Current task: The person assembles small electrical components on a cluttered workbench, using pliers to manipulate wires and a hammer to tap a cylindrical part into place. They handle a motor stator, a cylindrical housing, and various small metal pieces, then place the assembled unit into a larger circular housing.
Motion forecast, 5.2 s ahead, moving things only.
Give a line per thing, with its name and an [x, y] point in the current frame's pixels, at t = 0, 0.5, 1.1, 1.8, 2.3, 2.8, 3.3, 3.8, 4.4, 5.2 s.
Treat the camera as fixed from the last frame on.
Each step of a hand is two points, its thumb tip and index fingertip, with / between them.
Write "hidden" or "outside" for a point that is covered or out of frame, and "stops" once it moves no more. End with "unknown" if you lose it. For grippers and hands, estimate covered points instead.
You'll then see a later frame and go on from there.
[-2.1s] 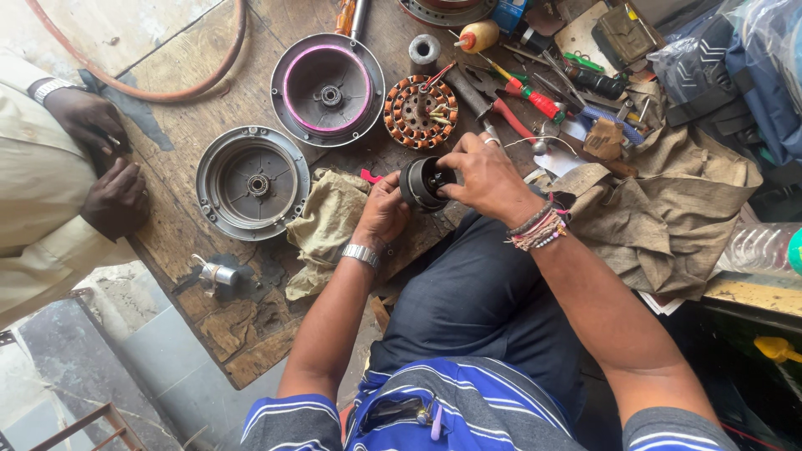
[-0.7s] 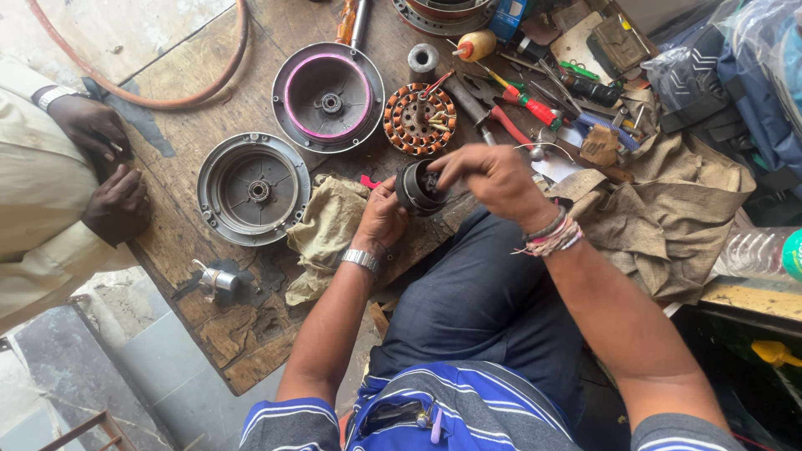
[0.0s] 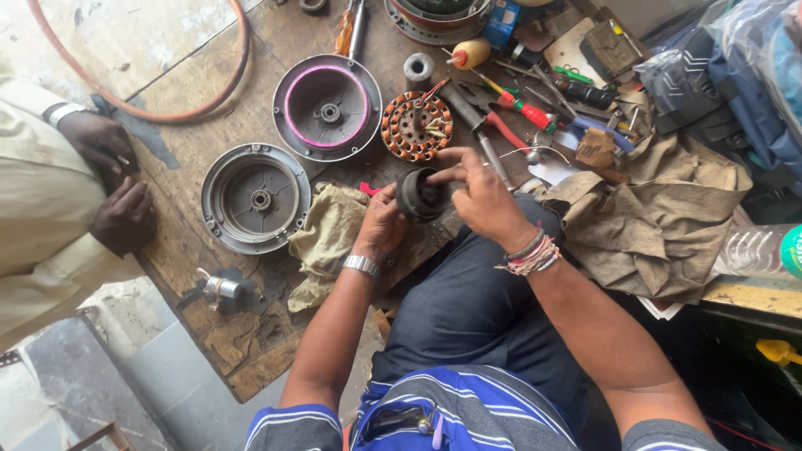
black cylindrical housing with blade: [422, 194] [424, 195] [439, 203] [437, 200] [449, 210] [449, 201] [450, 205] [453, 197] [467, 180] [461, 168]
left hand: [409, 188]/[416, 177] [408, 189]/[413, 179] [414, 197]/[421, 189] [414, 201]/[419, 190] [421, 210]/[426, 198] [422, 203]/[428, 191] [424, 207]/[430, 191] [427, 202]/[430, 183] [472, 224]/[422, 143] [471, 199]/[406, 114]
right hand: [463, 185]/[449, 150] [429, 205]/[435, 182] [449, 231]/[452, 172] [465, 197]/[465, 173] [461, 227]/[453, 195] [457, 231]/[456, 191] [467, 187]/[462, 200] [465, 172]/[445, 167] [503, 143]/[448, 150] [504, 153]/[450, 156]

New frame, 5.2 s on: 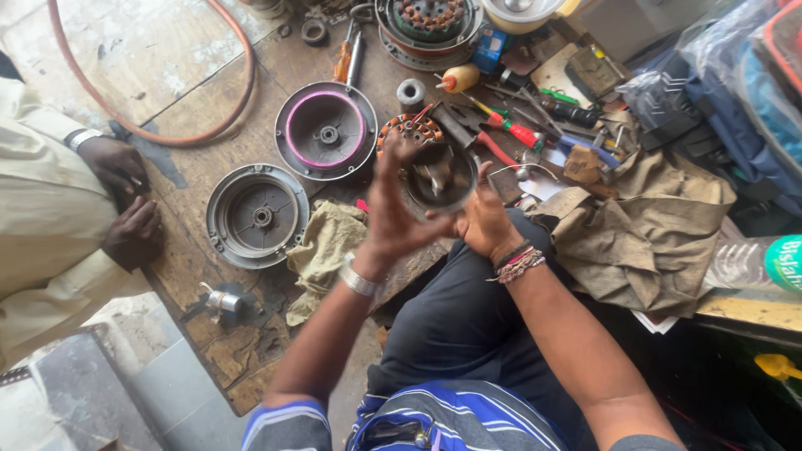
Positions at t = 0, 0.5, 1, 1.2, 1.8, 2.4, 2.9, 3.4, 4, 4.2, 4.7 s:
black cylindrical housing with blade: [439, 174] [400, 139] [389, 155] [355, 155] [191, 172] [63, 144] stops
small pale yellow rag: [323, 253] [323, 253] [323, 253] [323, 253] [323, 253] [323, 253] [323, 253] [333, 239] [401, 230] [406, 239] [378, 276]
steel rod tool with dark grip: [465, 142] [465, 142] [465, 142] [465, 142] [465, 142] [465, 142] [465, 142] [473, 125] stops
left hand: [459, 207]/[391, 127] [433, 173]/[360, 110] [422, 186]/[349, 128] [393, 176]/[317, 127] [215, 157]/[124, 166] [418, 228]/[388, 192] [387, 247]/[353, 222] [358, 281]/[354, 245] [423, 279]/[411, 239] [420, 268]/[404, 251] [382, 294]/[364, 272]
right hand: [492, 164]/[443, 168] [479, 163]/[455, 168] [438, 225]/[484, 149] [441, 198]/[507, 142] [438, 197]/[457, 159] [419, 213]/[437, 171] [494, 181]/[497, 173] [499, 164]/[505, 157] [414, 240]/[400, 226] [426, 261]/[408, 233] [385, 339]/[366, 287]

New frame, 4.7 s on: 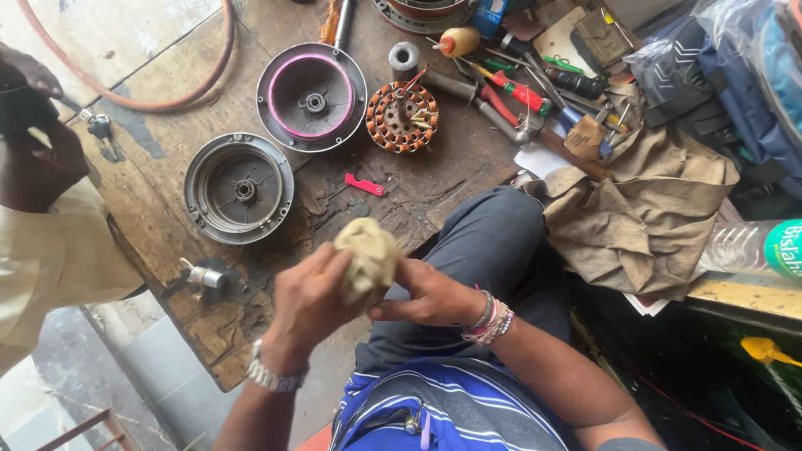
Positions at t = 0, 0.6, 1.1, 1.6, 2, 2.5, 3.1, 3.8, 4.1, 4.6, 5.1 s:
copper-wound motor stator: [402, 116] [402, 116] [402, 116] [402, 116] [402, 116] [405, 121] [405, 119] [407, 118] [404, 117] [405, 117] [450, 158]
small pale yellow rag: [366, 257] [298, 276] [277, 284] stops
left hand: [371, 274]/[353, 251] [327, 286]/[283, 242] [386, 245]/[351, 196] [366, 182]/[347, 158] [402, 146]/[367, 94] [411, 83]/[403, 76] [394, 88]/[388, 81] [416, 116]/[386, 83] [408, 102]/[399, 90] [410, 106]/[401, 92] [420, 120]/[418, 112]
right hand: [373, 319]/[355, 266] [375, 284]/[368, 263] [374, 285]/[371, 267] [437, 183]/[437, 167] [438, 188]/[437, 175] [440, 181]/[438, 172] [438, 180]/[435, 171] [442, 161]/[445, 139] [443, 153]/[429, 105] [439, 127]/[436, 110] [506, 136]/[435, 126]

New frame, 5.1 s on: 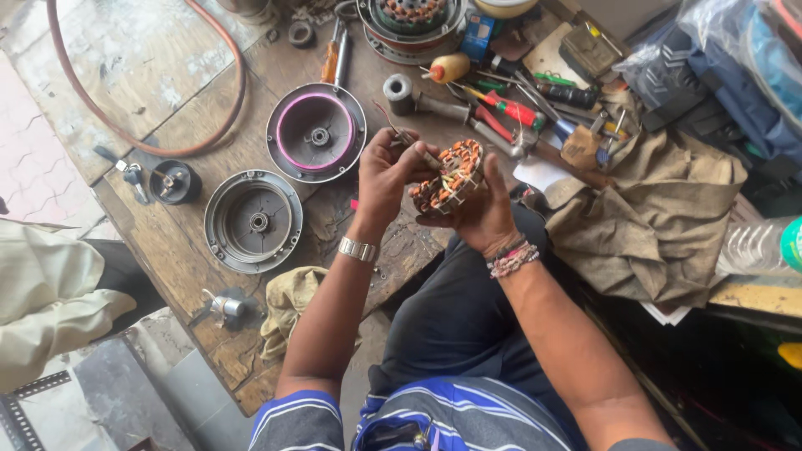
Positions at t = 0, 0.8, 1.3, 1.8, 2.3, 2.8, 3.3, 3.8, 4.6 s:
copper-wound motor stator: [449, 178] [447, 179] [434, 170] [439, 175] [441, 176] [442, 174] [443, 171] [429, 170] [429, 170]
left hand: [418, 144]/[416, 137] [407, 131]/[413, 120] [426, 136]/[426, 124] [439, 144]/[441, 136] [446, 149]/[445, 135] [443, 144]/[448, 138] [437, 136]/[443, 131] [403, 147]/[404, 133] [450, 272]/[434, 229]
right hand: [500, 153]/[433, 149] [485, 152]/[439, 149] [434, 151]/[441, 125] [437, 136]/[437, 126] [446, 134]/[448, 127] [435, 132]/[439, 129] [454, 131]/[454, 128] [461, 145]/[458, 145] [668, 416]/[686, 426]

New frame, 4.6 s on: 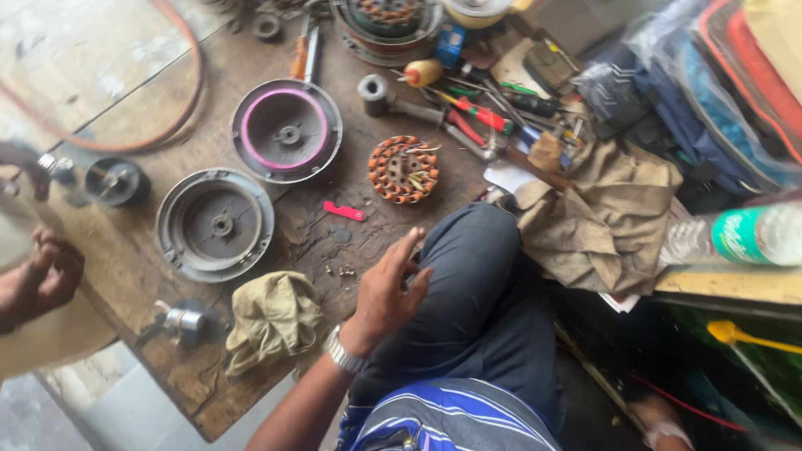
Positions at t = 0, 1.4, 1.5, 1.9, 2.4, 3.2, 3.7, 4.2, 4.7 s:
test probe with tan tip and taped lead: hidden hidden hidden hidden hidden hidden [567, 312] [466, 206] [459, 208]
dark test probe with thin black lead: hidden hidden [572, 338] [492, 285] [450, 294] [489, 279] [527, 263] [454, 201] [421, 225]
left hand: [427, 271]/[413, 229] [533, 383]/[535, 382] [561, 366]/[571, 380] [498, 305]/[523, 301] [462, 314]/[478, 311] [503, 290]/[522, 307] [538, 276]/[562, 273] [477, 223]/[499, 217] [433, 219]/[434, 193]
right hand: [613, 396]/[628, 404] [598, 405]/[599, 418] [583, 446]/[573, 450] outside [595, 367]/[605, 358] outside outside outside outside

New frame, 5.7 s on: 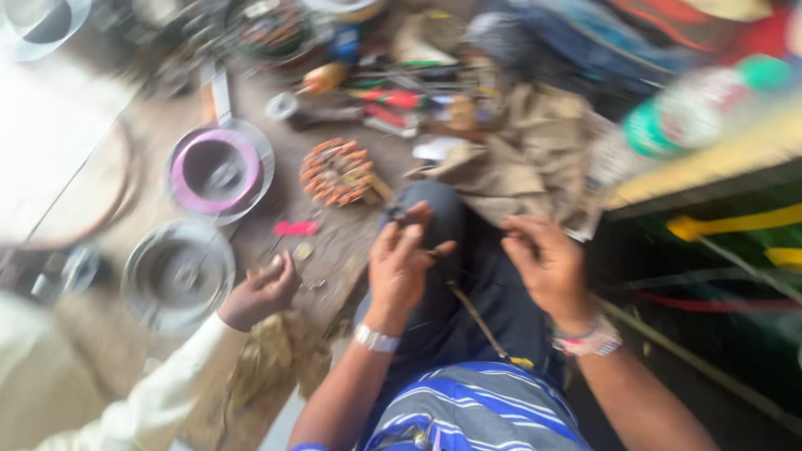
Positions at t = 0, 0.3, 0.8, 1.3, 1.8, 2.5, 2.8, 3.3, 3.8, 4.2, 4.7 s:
test probe with tan tip and taped lead: [388, 200] [386, 199] [383, 163] [380, 163] [381, 164] stops
dark test probe with thin black lead: [370, 214] [369, 211] [336, 184] [341, 178] [332, 178] [333, 178] [333, 179] [338, 175] [348, 174] [354, 174] [323, 191]
left hand: [413, 231]/[418, 212] [390, 230]/[390, 206] [344, 214]/[353, 215] [347, 205]/[355, 206] [340, 206]/[349, 206] [339, 206]/[348, 206] [339, 205]/[347, 205] [344, 201]/[352, 202] [353, 201]/[360, 203] [359, 201]/[366, 203] [334, 209]/[343, 210]
right hand: [511, 242]/[509, 224] [412, 232]/[406, 225] [404, 191]/[406, 186] [399, 191]/[402, 184] [399, 191]/[403, 186] stops

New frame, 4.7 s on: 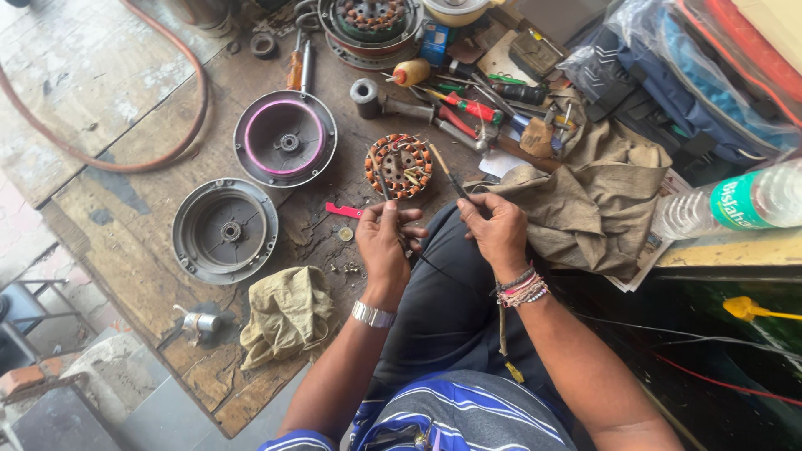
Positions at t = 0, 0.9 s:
left hand: [389, 202]/[396, 204] [519, 246]/[527, 247]
right hand: [460, 200]/[463, 200] [529, 257]/[540, 249]

